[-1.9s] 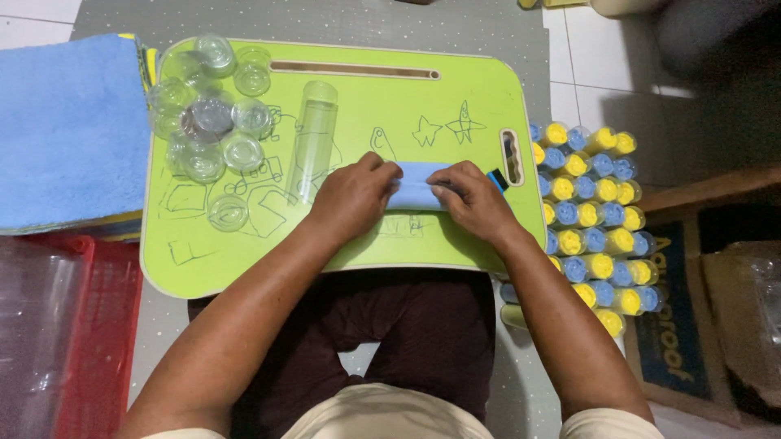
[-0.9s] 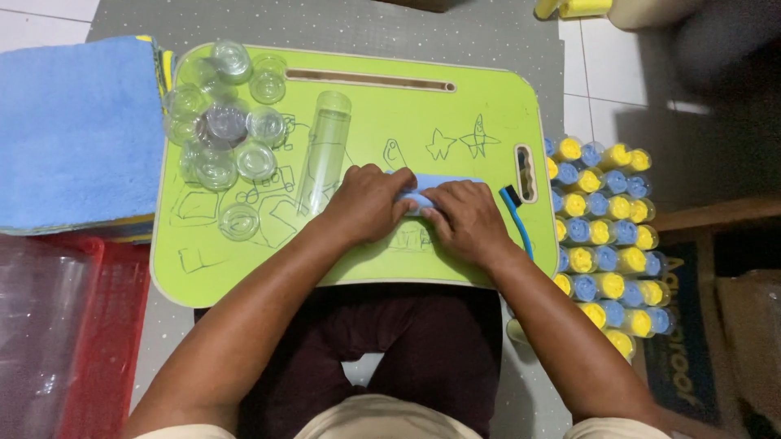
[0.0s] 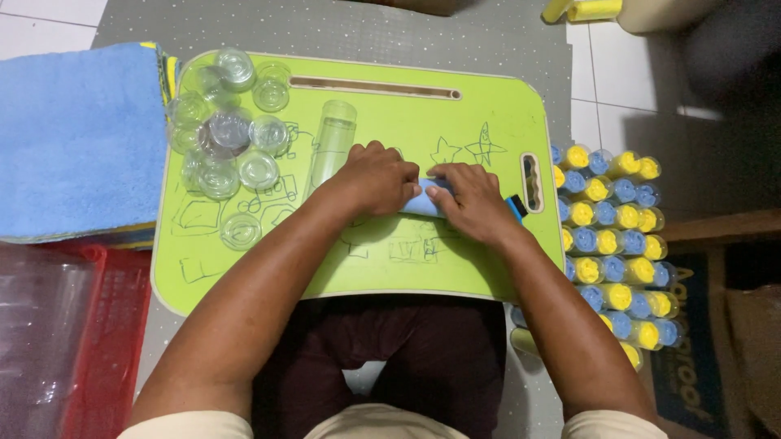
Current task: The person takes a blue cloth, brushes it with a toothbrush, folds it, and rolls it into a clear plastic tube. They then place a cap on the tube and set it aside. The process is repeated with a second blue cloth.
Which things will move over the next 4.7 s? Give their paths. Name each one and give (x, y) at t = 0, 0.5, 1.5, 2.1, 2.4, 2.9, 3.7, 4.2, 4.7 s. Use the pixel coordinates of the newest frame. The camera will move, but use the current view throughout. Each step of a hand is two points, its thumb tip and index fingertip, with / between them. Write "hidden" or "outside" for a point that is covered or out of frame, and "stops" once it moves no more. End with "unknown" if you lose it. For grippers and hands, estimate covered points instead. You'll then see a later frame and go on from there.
blue cloth: (423, 198) (421, 199) (398, 238) (402, 251) (393, 246) (396, 243) (398, 262) (398, 252) (404, 251)
clear plastic tube: (332, 152) (332, 152) (337, 157) (354, 147) (332, 139) (328, 135) (327, 139) (329, 135) (336, 129)
left hand: (417, 187)/(413, 186) (416, 194)/(412, 186) (357, 185)/(315, 133) (381, 178)/(332, 149) (364, 170)/(309, 147) (362, 177)/(300, 145) (359, 178)/(296, 150) (365, 177)/(289, 140) (373, 181)/(317, 143)
right hand: (432, 189)/(430, 178) (426, 193)/(434, 194) (412, 258)/(407, 236) (408, 270)/(413, 238) (399, 266)/(402, 230) (394, 253)/(401, 223) (388, 246)/(391, 231) (387, 234)/(413, 219) (396, 238)/(421, 218)

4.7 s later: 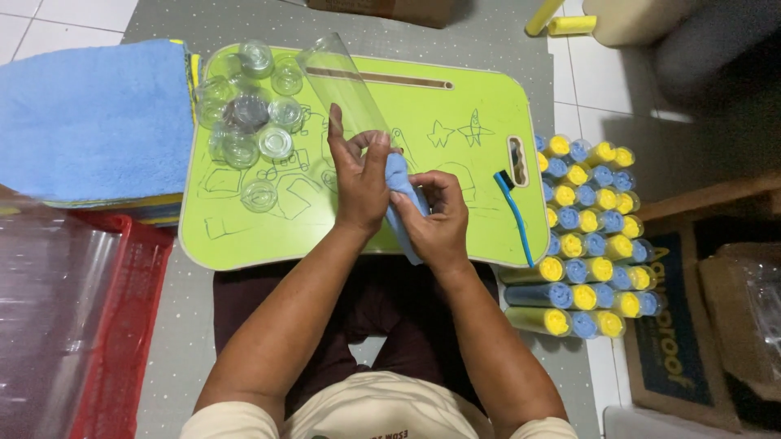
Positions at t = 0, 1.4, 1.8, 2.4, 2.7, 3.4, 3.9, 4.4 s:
blue cloth: (405, 205) (408, 199) (410, 197) (415, 185) (420, 192) (418, 193) (413, 184) (413, 180)
clear plastic tube: (348, 95) (368, 113) (374, 119) (387, 125) (392, 134) (384, 139) (384, 139) (388, 151)
left hand: (379, 137)/(331, 108) (395, 149)/(379, 132) (400, 150)/(382, 133) (415, 155)/(398, 145) (413, 144)/(398, 138) (409, 137)/(393, 132) (405, 136)/(386, 134) (415, 146)/(391, 142)
right hand: (399, 193)/(420, 175) (409, 216)/(427, 194) (414, 213)/(425, 195) (423, 209)/(447, 196) (436, 229)/(454, 203) (426, 235)/(443, 213) (434, 228)/(456, 204) (427, 225)/(453, 207)

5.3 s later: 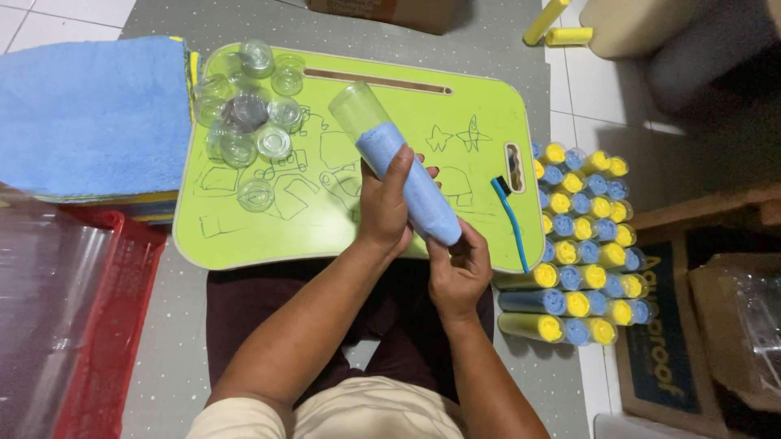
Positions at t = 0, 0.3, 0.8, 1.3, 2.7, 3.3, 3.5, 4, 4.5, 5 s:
blue cloth: (412, 183) (410, 181) (415, 176) (404, 166) (376, 183) (368, 181) (369, 180) (366, 174) stops
clear plastic tube: (390, 159) (397, 161) (403, 162) (402, 161) (375, 187) (368, 185) (369, 184) (366, 177) stops
clear plastic cap: (255, 194) (255, 194) (255, 194) (255, 194) hidden (249, 186) (258, 168) (282, 191) (214, 170) (358, 166)
clear plastic cap: hidden hidden hidden hidden hidden hidden hidden (310, 192) (298, 230) hidden
left hand: (410, 149)/(393, 148) (425, 161)/(404, 157) (417, 153)/(405, 152) (425, 165)/(411, 164) (298, 208)/(270, 175) (282, 193)/(263, 161) (286, 183)/(273, 148) (299, 196)/(290, 155) (248, 174)/(228, 146) (390, 186)/(384, 140)
right hand: (429, 238)/(459, 221) (434, 230)/(450, 221) (434, 252)/(447, 228) (426, 246)/(428, 209) (384, 195)/(406, 142) (370, 195)/(399, 133) (369, 197)/(401, 133) (298, 218)/(304, 197) (282, 224)/(289, 226) (309, 238)/(310, 232)

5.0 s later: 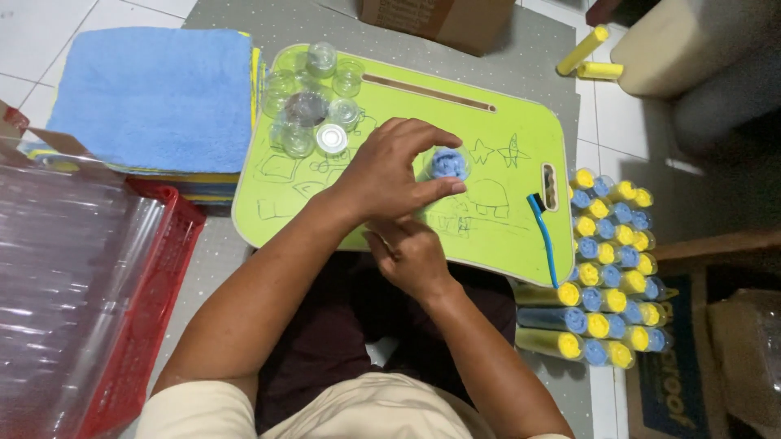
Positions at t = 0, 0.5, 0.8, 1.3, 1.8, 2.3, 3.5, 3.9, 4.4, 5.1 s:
blue cloth: (444, 167) (451, 168) (444, 170) (438, 180) (436, 181) (437, 182) (636, 343) (720, 418) (642, 368) (642, 366)
clear plastic tube: (439, 171) (445, 174) (439, 175) (434, 188) (432, 187) (433, 188) (629, 342) (712, 416) (639, 369) (639, 367)
clear plastic cap: (442, 163) (458, 162) (451, 165) (444, 166) (444, 166) (446, 167) (654, 346) (749, 427) (650, 367) (649, 366)
left hand: (457, 187)/(456, 144) (466, 188)/(468, 150) (462, 187)/(462, 150) (435, 156)/(447, 143) (426, 151)/(449, 134) (422, 151)/(446, 133) (632, 352)/(650, 304) (617, 393)/(628, 372) (612, 387)/(629, 366) (619, 390)/(631, 366)
right hand: (365, 229)/(365, 223) (479, 190)/(494, 159) (469, 161)/(465, 147) (459, 156)/(457, 142) (460, 161)/(455, 144) (458, 170)/(457, 147) (612, 351)/(668, 321) (705, 421)/(766, 417) (628, 370)/(664, 359) (625, 370)/(667, 356)

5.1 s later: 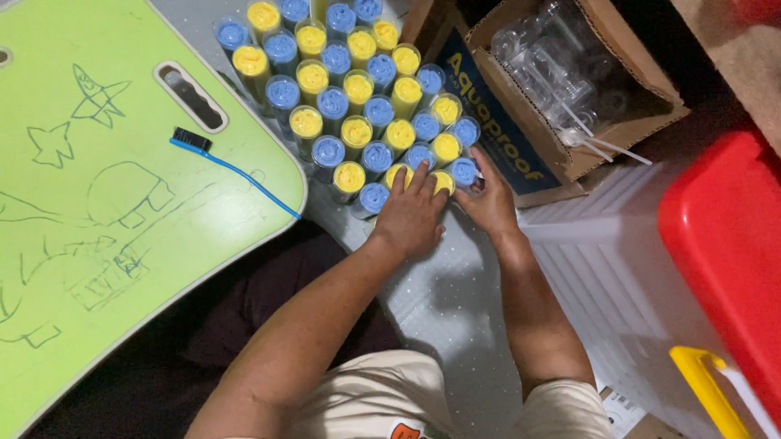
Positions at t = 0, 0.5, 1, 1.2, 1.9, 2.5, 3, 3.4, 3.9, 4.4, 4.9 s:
blue toothbrush: (238, 171) (238, 171) (238, 171) (238, 171) (238, 171) (238, 171) (238, 171) (238, 171) (238, 171) (238, 171) (214, 176)
left hand: (446, 229)/(446, 191) (421, 243)/(423, 200) (127, 407)/(99, 374) outside outside outside outside outside outside (20, 374)/outside outside
right hand: (453, 189)/(474, 146) (478, 199)/(498, 165) (153, 358)/(136, 351) outside outside outside unknown

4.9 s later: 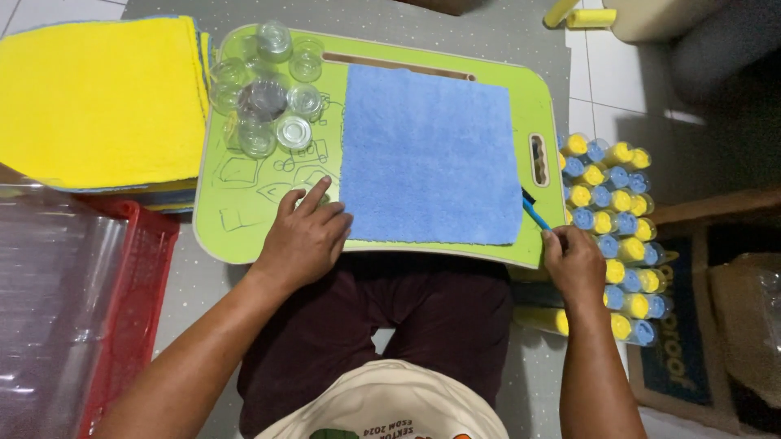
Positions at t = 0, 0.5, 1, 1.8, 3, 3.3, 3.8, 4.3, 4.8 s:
blue toothbrush: (541, 219) (523, 227) (518, 231) (384, 238) (502, 243) (483, 215) (446, 224) (440, 206) (474, 217)
left hand: (351, 228)/(350, 220) (348, 226)/(346, 221) (348, 231)/(347, 222) (346, 235)/(340, 216) (346, 231)/(343, 223) (352, 225)/(346, 216) (352, 221)/(349, 209) (355, 212)/(350, 203) (351, 210)/(348, 205)
right hand: (546, 235)/(555, 236) (518, 243)/(522, 226) (517, 258)/(517, 231) (400, 264)/(390, 240) (507, 271)/(505, 242) (489, 255)/(484, 222) (460, 254)/(451, 227) (459, 245)/(451, 219) (483, 250)/(477, 220)

